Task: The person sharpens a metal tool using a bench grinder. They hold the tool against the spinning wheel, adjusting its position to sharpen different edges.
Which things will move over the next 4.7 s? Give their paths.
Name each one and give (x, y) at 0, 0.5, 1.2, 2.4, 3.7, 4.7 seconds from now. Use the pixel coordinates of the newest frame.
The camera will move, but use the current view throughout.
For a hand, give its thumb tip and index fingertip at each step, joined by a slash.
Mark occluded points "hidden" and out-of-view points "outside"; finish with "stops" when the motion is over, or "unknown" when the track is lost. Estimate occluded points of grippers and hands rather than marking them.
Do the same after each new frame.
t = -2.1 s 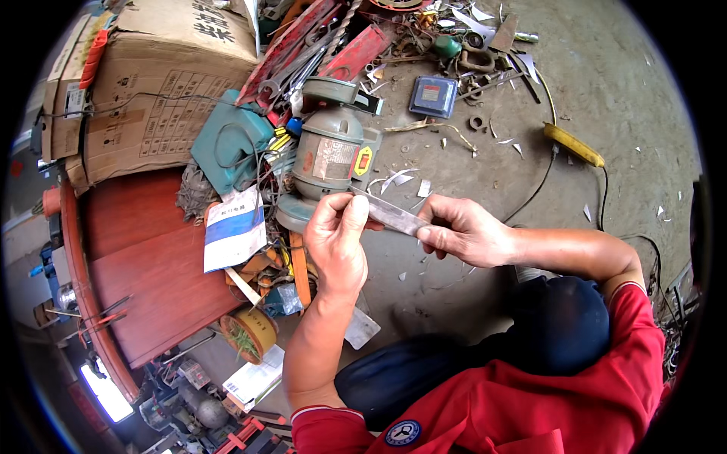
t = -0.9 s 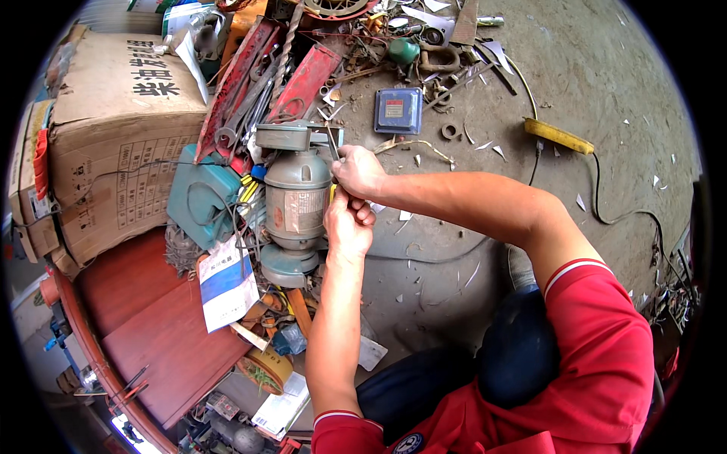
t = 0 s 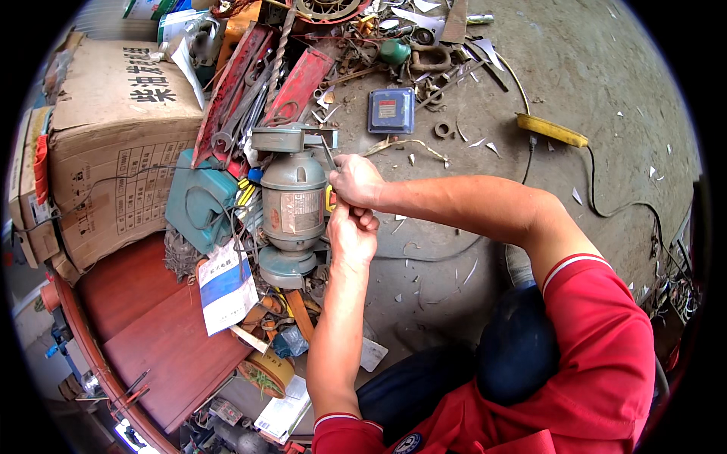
metal knife: (334, 169) (333, 169) (334, 173) (330, 162) (323, 147) (331, 165)
left hand: (342, 192)/(351, 203) (342, 193)/(352, 204) (348, 199)/(356, 204) (336, 191)/(347, 192) (326, 173)/(335, 174) (333, 190)/(343, 191)
right hand: (337, 175)/(339, 177) (336, 177)/(339, 178) (339, 189)/(341, 191) (333, 181)/(337, 186) (326, 171)/(329, 181) (336, 185)/(341, 195)

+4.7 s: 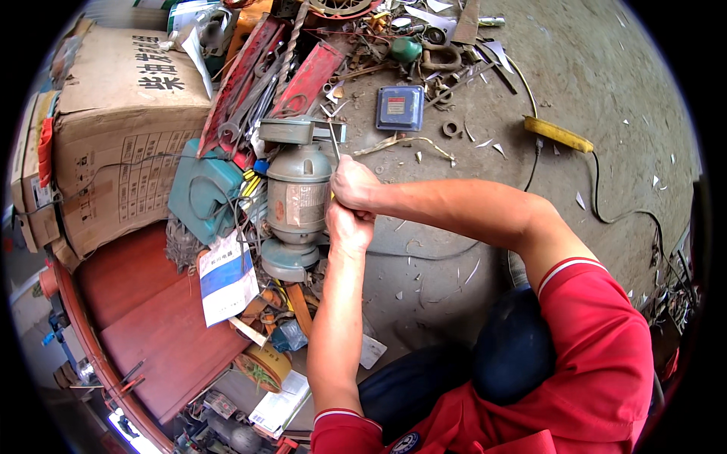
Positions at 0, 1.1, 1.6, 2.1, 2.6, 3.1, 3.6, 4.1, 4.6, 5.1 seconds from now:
metal knife: (338, 159) (339, 167) (340, 166) (337, 157) (336, 148) (339, 141) (334, 139) (336, 145) (338, 152) (339, 160)
left hand: (339, 184)/(349, 185) (347, 194)/(355, 195) (344, 195)/(354, 195) (338, 183)/(349, 184) (336, 175)/(347, 173) (333, 160)/(348, 152) (331, 157)/(345, 147) (332, 166)/(346, 156) (333, 173)/(348, 160) (335, 179)/(347, 168)
right hand: (342, 179)/(347, 190) (342, 188)/(349, 194) (342, 190)/(350, 194) (340, 180)/(346, 187) (336, 168)/(345, 167) (335, 151)/(343, 155) (331, 156)/(341, 159) (333, 159)/(343, 161) (336, 167)/(346, 168) (337, 175)/(347, 176)

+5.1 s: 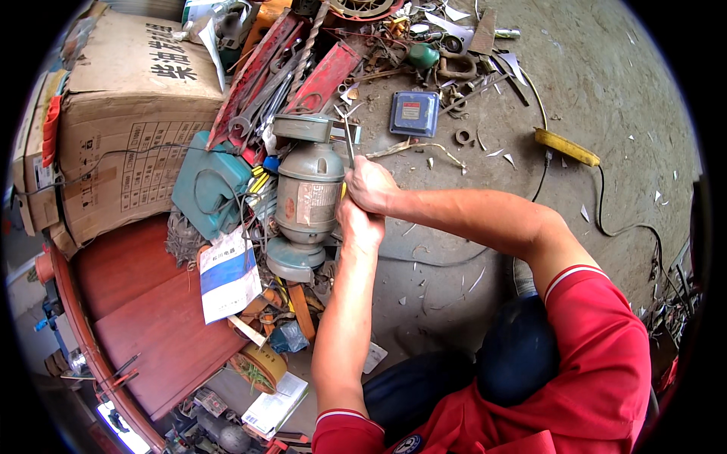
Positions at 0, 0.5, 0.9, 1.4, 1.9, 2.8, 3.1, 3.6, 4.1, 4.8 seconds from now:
metal knife: (352, 161) (354, 167) (353, 168) (354, 170) (356, 175) (386, 157) (381, 165) (364, 167) (352, 161) (351, 158)
left hand: (347, 180)/(359, 169) (350, 190)/(365, 180) (352, 193)/(367, 182) (354, 196)/(367, 186) (356, 201)/(369, 190) (387, 200)/(391, 206) (386, 191)/(399, 194) (369, 188)/(383, 200) (364, 187)/(360, 197) (362, 183)/(360, 193)
right hand: (349, 176)/(358, 178) (352, 182)/(362, 184) (353, 186)/(360, 188) (354, 188)/(361, 189) (355, 191)/(364, 192) (390, 169)/(386, 176) (381, 172)/(374, 180) (361, 175)/(357, 181) (348, 170)/(353, 158) (346, 167)/(351, 157)

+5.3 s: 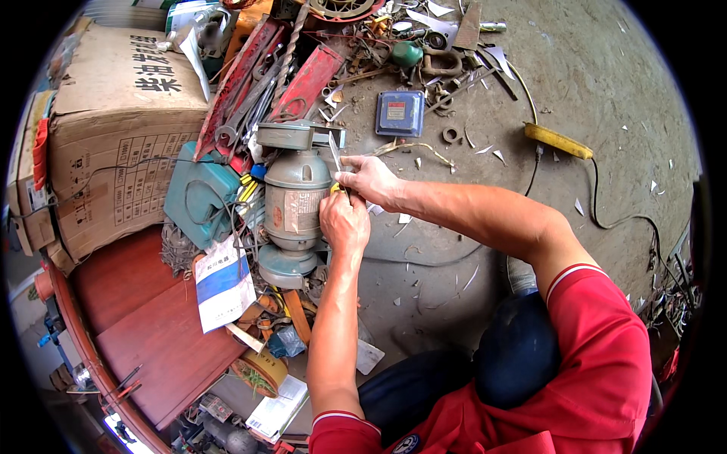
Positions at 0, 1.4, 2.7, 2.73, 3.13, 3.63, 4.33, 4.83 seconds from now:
metal knife: (338, 166) (339, 170) (338, 162) (339, 162) (335, 159) (332, 151) (332, 147) (333, 154)
left hand: (354, 194)/(352, 202) (355, 199)/(352, 209) (350, 187)/(349, 195) (350, 187)/(348, 195) (342, 180)/(340, 189) (336, 169)/(332, 182) (334, 165)/(331, 179) (335, 172)/(334, 186)
right hand: (335, 178)/(340, 165) (338, 186)/(341, 168) (333, 170)/(338, 159) (333, 170)/(338, 159) (329, 167)/(333, 159) (323, 157)/(321, 162) (323, 155)/(322, 161) (324, 162)/(323, 166)

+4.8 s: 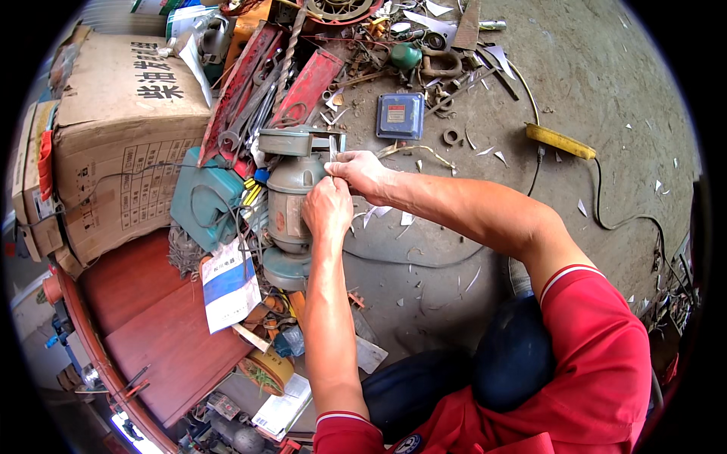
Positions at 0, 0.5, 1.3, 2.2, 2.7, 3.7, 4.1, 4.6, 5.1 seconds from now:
metal knife: (334, 158) (334, 164) (337, 169) (338, 175) (339, 177) (336, 172) (339, 176) (337, 164) (333, 153)
left hand: (336, 176)/(336, 189) (338, 184)/(338, 197) (344, 192)/(345, 203) (350, 202)/(349, 209) (352, 206)/(351, 214) (352, 200)/(351, 206) (350, 206)/(350, 211) (346, 192)/(349, 196) (338, 181)/(343, 192)
right hand: (326, 166)/(325, 170) (326, 174)/(329, 171) (329, 183)/(340, 168) (335, 194)/(343, 172) (338, 198)/(343, 174) (336, 194)/(340, 168) (336, 200)/(343, 172) (334, 187)/(343, 161) (328, 174)/(341, 149)

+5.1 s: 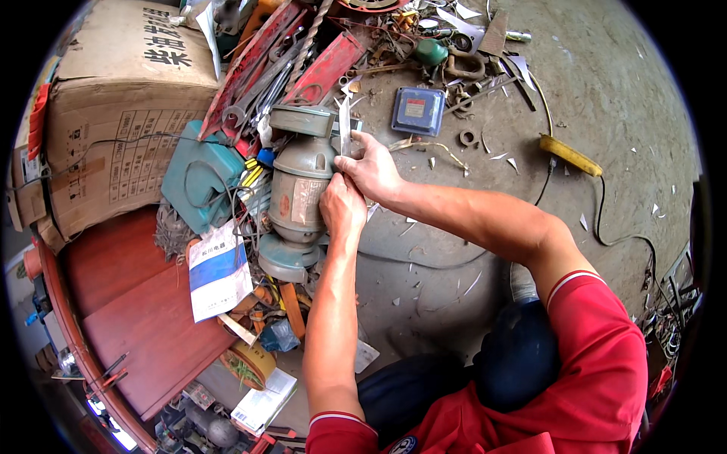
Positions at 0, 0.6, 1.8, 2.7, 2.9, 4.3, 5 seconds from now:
metal knife: (345, 140) (346, 133) (345, 137) (345, 148) (346, 151) (347, 160) (346, 164)
left hand: (348, 169)/(351, 181) (346, 157)/(353, 172) (345, 165)/(351, 181) (345, 175)/(347, 183) (347, 178)/(349, 185) (356, 192)/(357, 187) (360, 199)/(355, 189)
right hand: (338, 161)/(353, 137) (336, 151)/(352, 129) (336, 157)/(355, 132) (337, 171)/(354, 145) (337, 174)/(355, 147) (345, 186)/(354, 154) (346, 194)/(354, 161)

